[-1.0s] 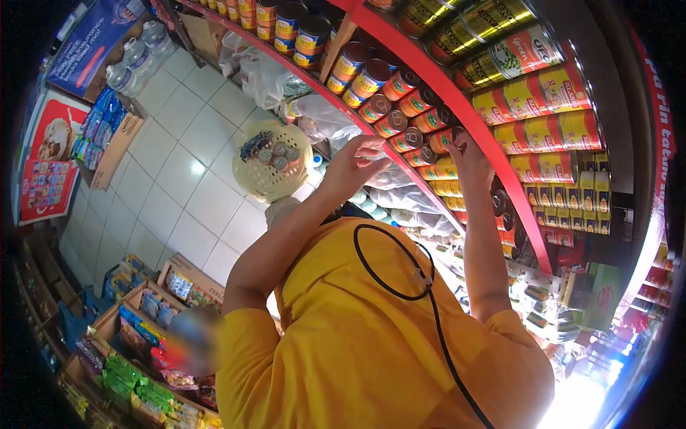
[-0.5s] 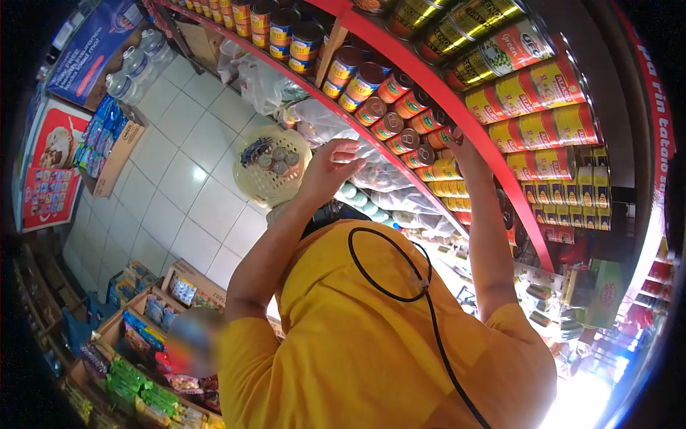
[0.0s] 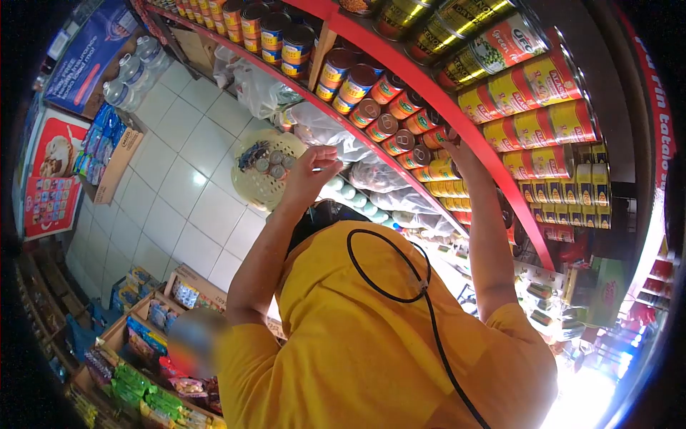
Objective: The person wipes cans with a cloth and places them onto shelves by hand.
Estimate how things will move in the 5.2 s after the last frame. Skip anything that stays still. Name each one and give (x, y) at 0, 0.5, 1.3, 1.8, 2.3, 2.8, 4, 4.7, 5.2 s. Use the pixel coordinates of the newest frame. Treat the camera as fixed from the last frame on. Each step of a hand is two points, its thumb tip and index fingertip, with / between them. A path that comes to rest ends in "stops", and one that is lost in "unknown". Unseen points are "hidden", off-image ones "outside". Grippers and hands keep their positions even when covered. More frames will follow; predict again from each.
red-orange labeled can: hidden hidden hidden hidden hidden (270, 179) (366, 119) (387, 104) (380, 103)
left hand: (338, 165)/(333, 151) (274, 171)/(252, 161) (283, 171)/(272, 154) (284, 174)/(272, 157) (284, 174)/(269, 162) (275, 187)/(263, 173) (360, 114)/(343, 107) (400, 114)/(379, 90) (374, 115)/(380, 90)
right hand: (441, 144)/(452, 135) (404, 227)/(399, 195) (378, 211)/(394, 207) (396, 216)/(413, 228) (311, 171)/(339, 170) (365, 250)/(342, 210) (437, 188)/(440, 158) (438, 191)/(444, 166) (428, 190)/(433, 163)

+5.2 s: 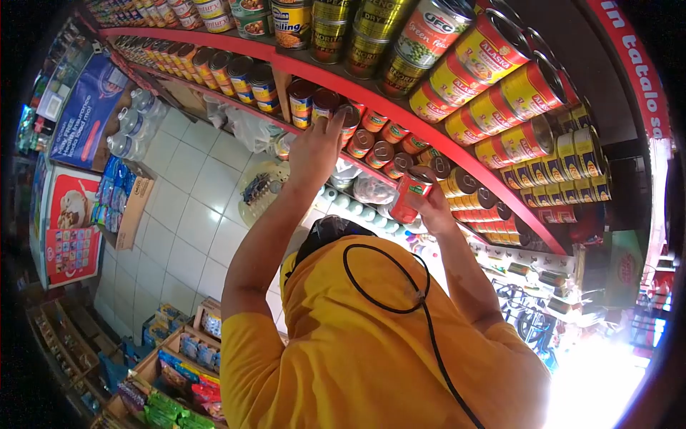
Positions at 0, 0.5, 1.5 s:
red-orange labeled can: (411, 194) (395, 189) (365, 139)
left hand: (341, 136)/(340, 112) (343, 148)/(320, 129) (362, 163)/(356, 148)
right hand: (406, 198)/(410, 169) (384, 194)/(399, 160) (371, 150)/(381, 129)

